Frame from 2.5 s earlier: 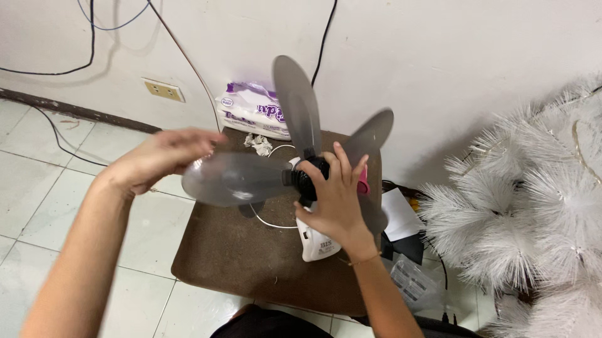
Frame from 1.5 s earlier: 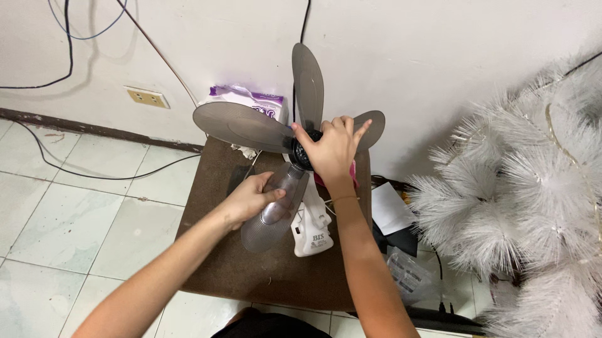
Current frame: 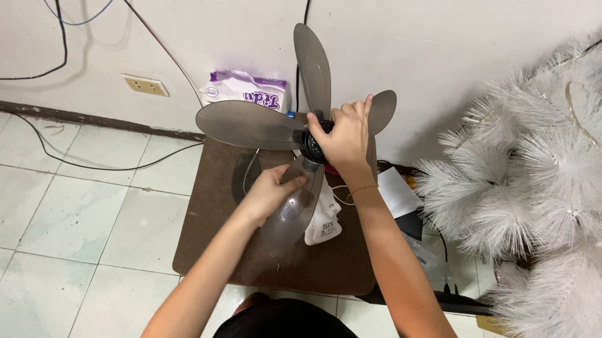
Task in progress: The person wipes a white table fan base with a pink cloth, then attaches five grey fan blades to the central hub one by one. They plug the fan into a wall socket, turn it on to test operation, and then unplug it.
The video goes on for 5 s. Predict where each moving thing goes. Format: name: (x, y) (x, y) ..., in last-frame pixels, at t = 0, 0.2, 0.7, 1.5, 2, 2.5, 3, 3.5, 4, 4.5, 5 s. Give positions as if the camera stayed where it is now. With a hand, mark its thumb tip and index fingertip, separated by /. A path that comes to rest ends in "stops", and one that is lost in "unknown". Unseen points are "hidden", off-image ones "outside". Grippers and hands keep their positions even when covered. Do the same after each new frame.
white clip fan with black hub: (318, 143) (316, 148) (309, 155) (300, 156) (301, 151) (305, 148) (307, 156) (305, 163) (293, 164) stops
grey fan blade: (292, 207) (289, 210) (281, 212) (270, 209) (271, 207) (268, 202) (241, 170) (236, 129) (270, 93) (288, 90) (294, 90)
left hand: (307, 182)/(308, 175) (303, 183)/(305, 175) (302, 180)/(304, 177) (292, 178)/(295, 181) (293, 174)/(293, 178) (283, 192)/(282, 183) (207, 152)/(223, 157) (223, 154)/(246, 159) (274, 150)/(273, 137) (262, 145)/(272, 138) (252, 186)/(237, 174)
right hand: (309, 116)/(332, 123) (307, 122)/(329, 124) (298, 129)/(322, 133) (290, 128)/(316, 133) (292, 125)/(317, 131) (300, 127)/(322, 127) (333, 155)/(336, 158) (325, 181)/(324, 179) (291, 199)/(302, 205) (269, 184)/(275, 142) (271, 181)/(277, 147)

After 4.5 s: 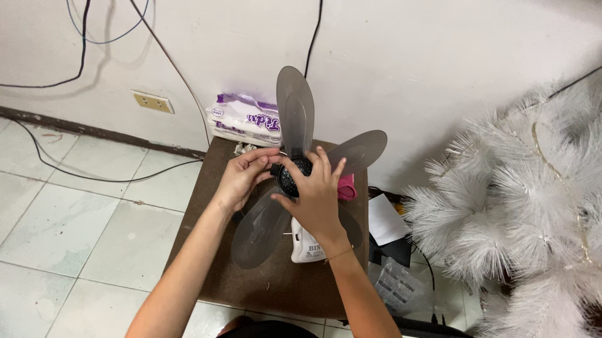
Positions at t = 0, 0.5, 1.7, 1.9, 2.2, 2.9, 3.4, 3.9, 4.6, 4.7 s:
grey fan blade: (294, 111) (300, 111) (300, 111) (300, 111) (300, 111) (300, 111) (300, 111) (313, 115) (299, 108) (305, 110)
grey fan blade: hidden (244, 187) (221, 180) (220, 179) (225, 173) (226, 173) (234, 157) (233, 149) (229, 158) (229, 156)
left hand: (264, 159)/(274, 153) (249, 199)/(235, 187) (207, 172)/(206, 168) (206, 170)/(207, 166) (216, 165)/(214, 160) (219, 164)/(217, 160) (221, 134)/(213, 121) (239, 141)/(243, 142) (235, 151)/(238, 151) (240, 148)/(240, 150)
right hand: (270, 196)/(280, 157) (272, 194)/(281, 162) (274, 198)/(283, 165) (274, 198)/(283, 165) (274, 198)/(282, 166) (275, 198)/(282, 167) (273, 200)/(285, 164) (274, 196)/(304, 163) (317, 193)/(324, 198) (317, 191)/(316, 195)

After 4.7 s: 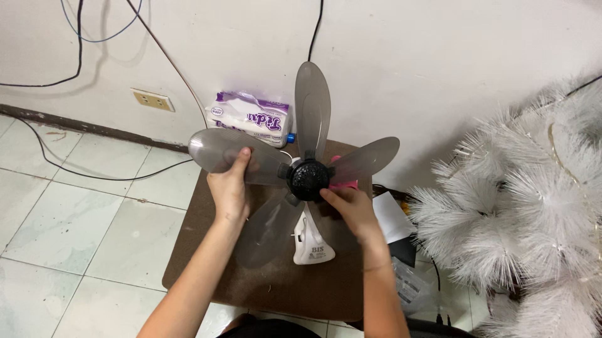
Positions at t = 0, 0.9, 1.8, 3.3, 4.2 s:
white clip fan with black hub: (308, 179) (303, 187) (297, 187) (272, 193) (258, 162)
grey fan blade: (312, 109) (316, 117) (309, 118) (279, 115) (261, 71)
grey fan blade: (235, 156) (236, 152) (230, 156) (201, 166) (179, 133)
left hand: (246, 148)/(246, 150) (247, 148)/(254, 151) (287, 195)/(281, 174) (273, 209)/(270, 186) (253, 176)/(251, 170)
right hand: (325, 191)/(323, 195) (319, 187)/(301, 200) (310, 202)/(304, 207) (335, 202)/(349, 182) (284, 218)/(294, 200)

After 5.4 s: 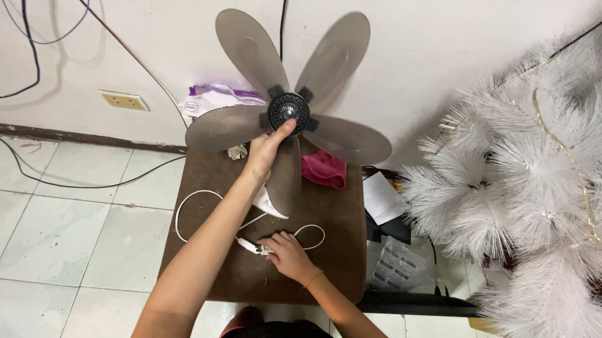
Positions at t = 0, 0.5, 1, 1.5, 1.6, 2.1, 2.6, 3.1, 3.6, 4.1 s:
white clip fan with black hub: (288, 115) (297, 113) (292, 117) (270, 122) (268, 121) (270, 126) (280, 132) (271, 130) (284, 154) (307, 144)
grey fan blade: (250, 51) (257, 45) (247, 55) (248, 52) (246, 52) (243, 60) (244, 65) (221, 74) (235, 87) (288, 66)
grey fan blade: (226, 129) (229, 126) (230, 135) (204, 116) (203, 115) (208, 128) (215, 141) (215, 149) (221, 161) (237, 137)
left hand: (290, 124)/(292, 121) (300, 123)/(299, 118) (295, 124)/(296, 121) (270, 132)/(268, 135) (268, 131)/(267, 134) (249, 144)/(264, 134) (286, 169)/(281, 149) (287, 161)/(284, 152) (284, 160)/(284, 159) (285, 144)/(288, 144)
right hand: (268, 258)/(260, 243) (291, 209)/(296, 202) (283, 209)/(280, 210) (290, 210)/(306, 185) (286, 211)/(303, 182) (276, 198)/(305, 181) (276, 197)/(306, 182) (276, 193)/(301, 175) (274, 187)/(283, 177) (268, 201)/(289, 173)

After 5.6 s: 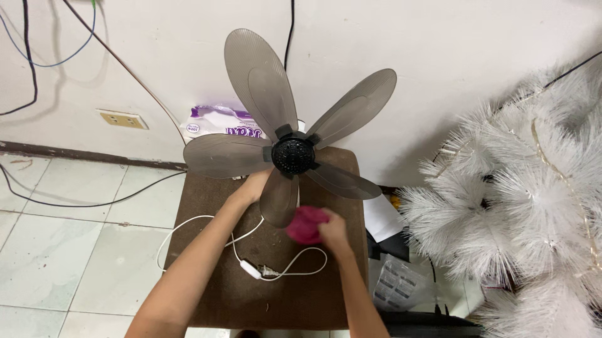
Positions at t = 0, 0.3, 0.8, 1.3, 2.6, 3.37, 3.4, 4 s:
grey fan blade: (259, 82) (270, 78) (258, 82) (279, 82) (274, 86) (266, 83) (266, 82) (272, 82)
grey fan blade: (226, 156) (225, 150) (224, 153) (236, 149) (232, 154) stops
pink cloth: (307, 225) (269, 229) (251, 209) (241, 179) (231, 171) stops
left hand: (280, 173)/(281, 168) (280, 186)/(282, 183) (279, 199)/(280, 186) (234, 184)/(244, 172) (247, 194)/(242, 175) (280, 204)/(276, 188) (281, 205)/(277, 189) (270, 244)/(268, 231)
right hand: (318, 222)/(312, 208) (275, 234)/(281, 207) (287, 183)/(298, 170) (277, 185)/(291, 164) (284, 183)/(296, 167) (283, 182)/(286, 165) (283, 182)/(285, 165) (300, 187)/(296, 172)

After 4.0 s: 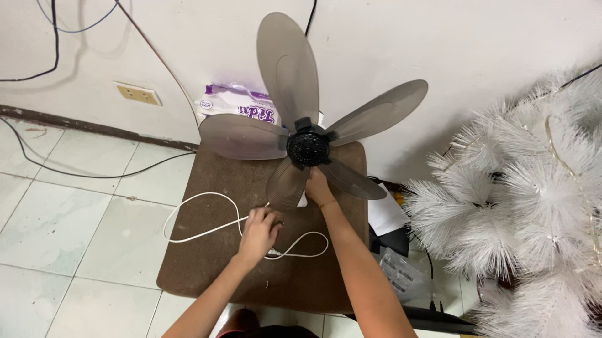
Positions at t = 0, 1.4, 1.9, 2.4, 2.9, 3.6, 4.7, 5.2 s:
white clip fan with black hub: (308, 149) (313, 138) (317, 128) (318, 142) (319, 153) (319, 134) (312, 126) (317, 125)
grey fan blade: (288, 69) (298, 61) (303, 54) (303, 65) (306, 80) (297, 62) (289, 50) (297, 53)
grey fan blade: (242, 137) (250, 126) (255, 117) (255, 130) (256, 141) (254, 131) (249, 121) (254, 121)
white power plug with cord: (271, 252) (252, 204) (257, 199) (257, 203) (274, 208) (276, 196) (242, 189) (238, 184)
left hand: (278, 228)/(277, 215) (253, 206)/(258, 194) (259, 201)/(264, 191) (258, 203)/(262, 194) (276, 208)/(273, 196) (290, 205)/(286, 199) (243, 192)/(252, 184) (234, 192)/(238, 183)
right hand: (309, 176)/(305, 160) (296, 168)/(300, 154) (297, 166)/(303, 150) (302, 168)/(305, 160) (303, 169)/(300, 163) (304, 157)/(305, 149) (300, 157)/(300, 144) (300, 157)/(299, 148)

